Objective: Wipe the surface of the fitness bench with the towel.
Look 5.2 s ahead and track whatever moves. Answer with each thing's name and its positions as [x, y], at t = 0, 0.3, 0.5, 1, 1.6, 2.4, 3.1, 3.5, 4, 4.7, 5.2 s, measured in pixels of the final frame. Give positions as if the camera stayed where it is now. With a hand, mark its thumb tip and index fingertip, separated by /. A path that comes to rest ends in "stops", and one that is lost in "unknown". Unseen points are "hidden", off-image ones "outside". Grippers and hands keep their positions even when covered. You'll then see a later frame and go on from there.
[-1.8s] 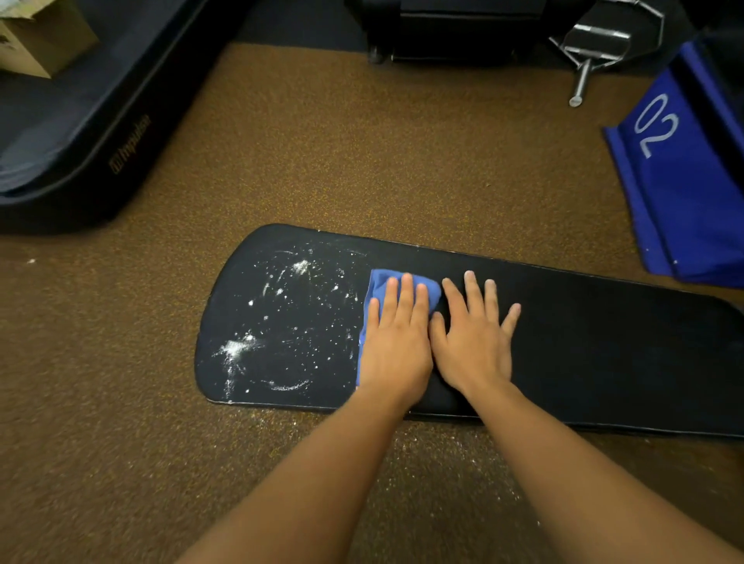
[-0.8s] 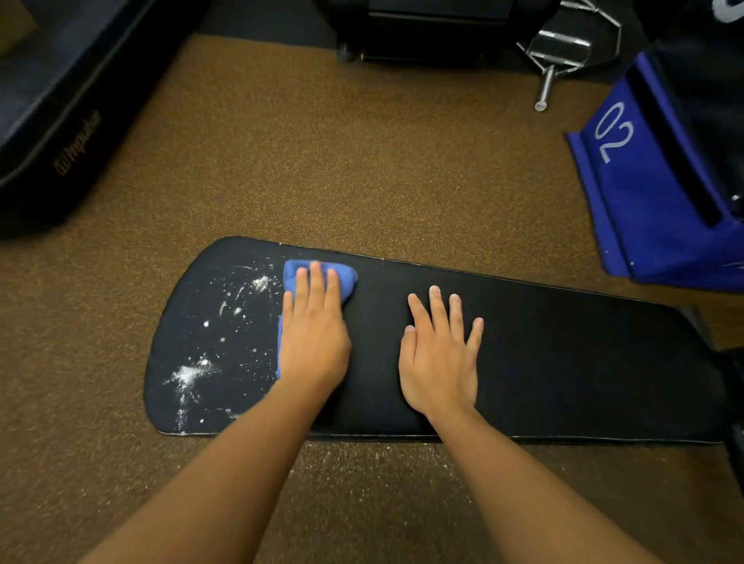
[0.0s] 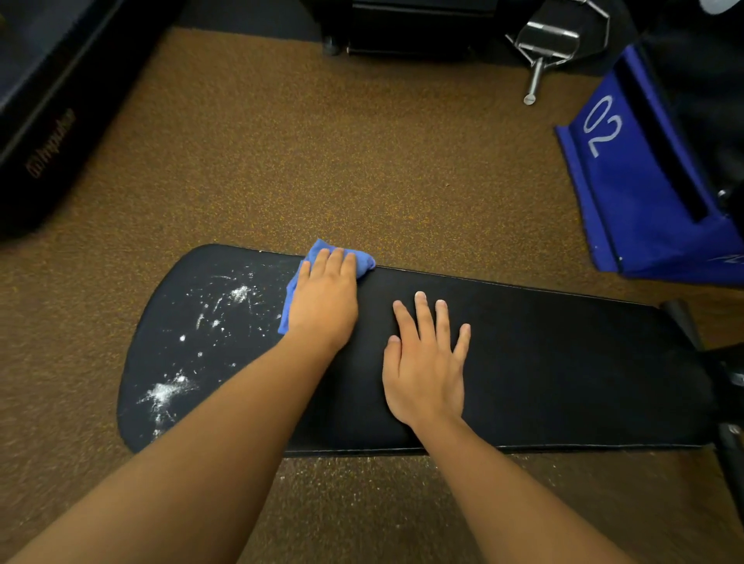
blue towel: [322, 277] [334, 301] [329, 278] [326, 372] [294, 365] [317, 345] [310, 353] [272, 299] [287, 378] [294, 333] [289, 334]
left hand: [342, 280]/[349, 251] [373, 314]/[370, 269] [352, 282]/[361, 247] [352, 404]/[365, 359] [317, 394]/[321, 353] [349, 353]/[345, 316] [335, 372]/[334, 339] [288, 305]/[291, 264] [294, 417]/[321, 366] [320, 352]/[325, 308] [336, 365]/[329, 309]
right hand: [396, 338]/[401, 304] [395, 340]/[400, 305] [397, 340]/[400, 304] [399, 337]/[402, 303] [381, 343]/[396, 302] [380, 344]/[386, 303] [384, 344]/[386, 304] [385, 343]/[385, 303] [388, 342]/[388, 305] [385, 344]/[387, 304] [373, 337]/[386, 301]

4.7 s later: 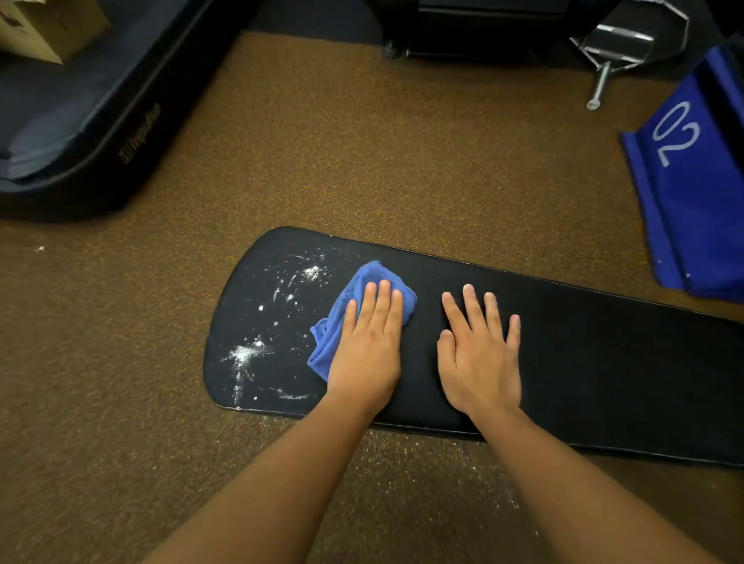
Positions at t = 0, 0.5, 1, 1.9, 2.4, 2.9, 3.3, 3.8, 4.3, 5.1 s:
blue towel: [360, 313] [357, 313] [342, 328] [364, 275] [380, 307] [340, 281] [367, 255] [347, 300] [312, 301] [324, 326]
left hand: [385, 332]/[390, 293] [401, 346]/[396, 293] [237, 286]/[209, 256] [236, 284]/[227, 260] [237, 286]/[226, 259] [238, 288]/[225, 259] [239, 289]/[226, 258] [235, 287]/[228, 257] [250, 292]/[242, 253] [230, 298]/[225, 261]
right hand: [448, 331]/[450, 294] [436, 323]/[448, 291] [320, 305]/[378, 264] [341, 280]/[369, 251] [356, 318]/[389, 282] [333, 308]/[344, 261] [365, 268]/[385, 240] [342, 326]/[359, 276] [310, 320]/[326, 276] [325, 348]/[337, 303]

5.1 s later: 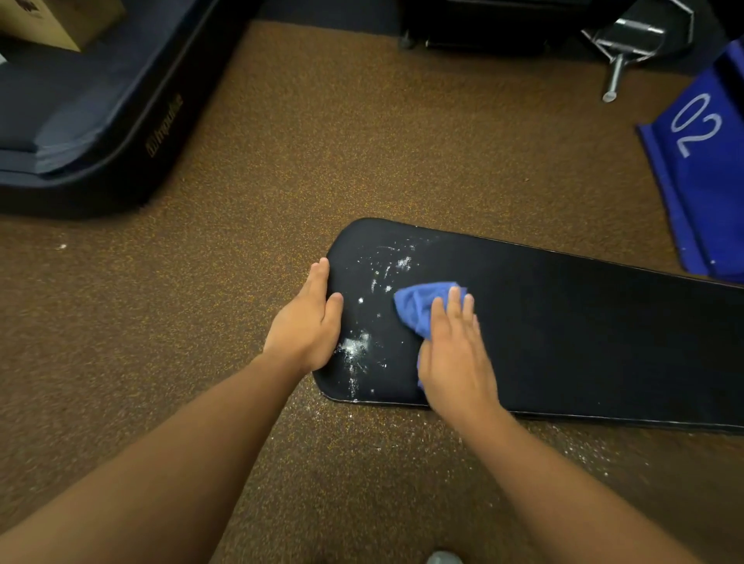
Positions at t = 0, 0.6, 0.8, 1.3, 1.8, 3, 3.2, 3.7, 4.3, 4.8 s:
blue towel: [431, 316] [443, 275] [428, 241] [446, 259] [412, 283] [359, 279] [399, 277] [344, 270] [353, 250] [381, 249]
left hand: [336, 290]/[323, 253] [339, 294]/[326, 257] [341, 294]/[328, 257] [341, 290]/[329, 253] [348, 273]/[334, 237] [328, 275]/[316, 245] [328, 273]/[316, 243] [323, 267]/[313, 242] [317, 257]/[308, 238] [324, 262]/[316, 238]
right hand: [435, 338]/[443, 293] [446, 295]/[459, 250] [428, 259]/[445, 221] [443, 287]/[461, 236] [415, 313]/[425, 258] [367, 307]/[366, 263] [418, 305]/[416, 266] [348, 297]/[346, 254] [351, 268]/[359, 229] [374, 265]/[391, 227]

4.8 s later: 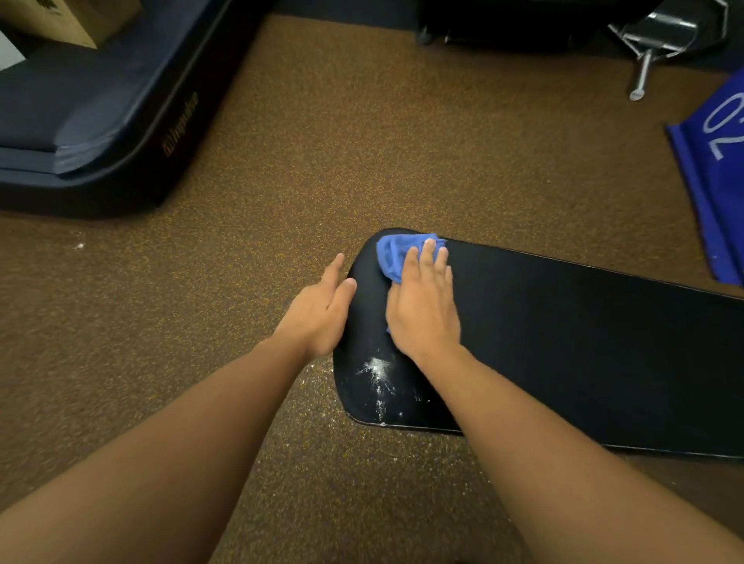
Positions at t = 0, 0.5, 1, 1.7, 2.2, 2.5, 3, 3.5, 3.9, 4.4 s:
blue towel: [409, 264] [399, 288] [388, 340] [406, 355] [394, 361] [354, 409] [352, 375] [369, 284] [392, 347] [373, 319]
left hand: [350, 277]/[341, 250] [356, 310]/[344, 269] [333, 337]/[335, 295] [333, 330]/[338, 295] [333, 332]/[337, 298] [332, 328]/[336, 297] [329, 317]/[336, 292] [326, 319]/[337, 296] [333, 300]/[333, 277] [343, 289]/[340, 267]
right hand: [402, 280]/[420, 241] [402, 308]/[411, 264] [405, 361]/[399, 314] [412, 378]/[413, 331] [408, 393]/[406, 352] [379, 449]/[364, 399] [368, 408]/[362, 364] [370, 307]/[377, 264] [418, 384]/[408, 344] [380, 351]/[374, 313]

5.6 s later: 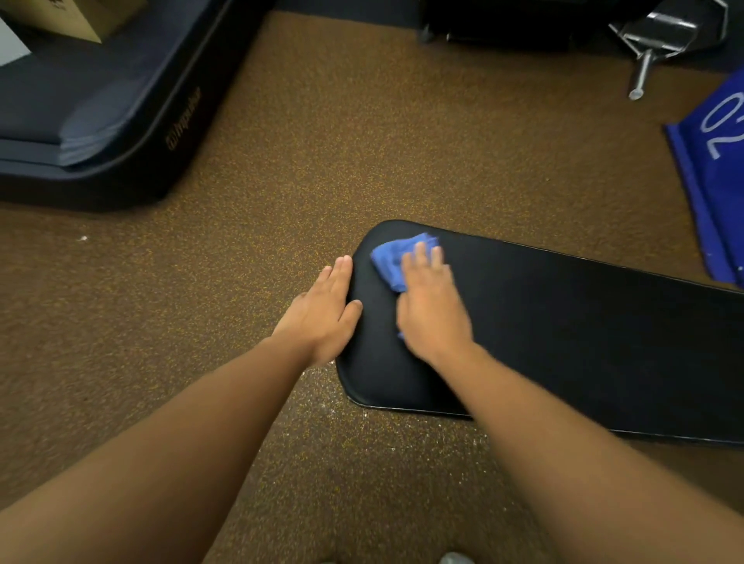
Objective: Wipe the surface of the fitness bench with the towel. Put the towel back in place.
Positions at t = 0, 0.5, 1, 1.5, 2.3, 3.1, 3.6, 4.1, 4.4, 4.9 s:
blue towel: [406, 266] [434, 396] [612, 458] hidden hidden hidden hidden hidden hidden outside
left hand: [356, 299]/[346, 255] [428, 377]/[426, 303] [574, 423]/[575, 396] unknown
right hand: [415, 294]/[413, 255] [450, 404]/[423, 363] [591, 460]/[571, 400] unknown

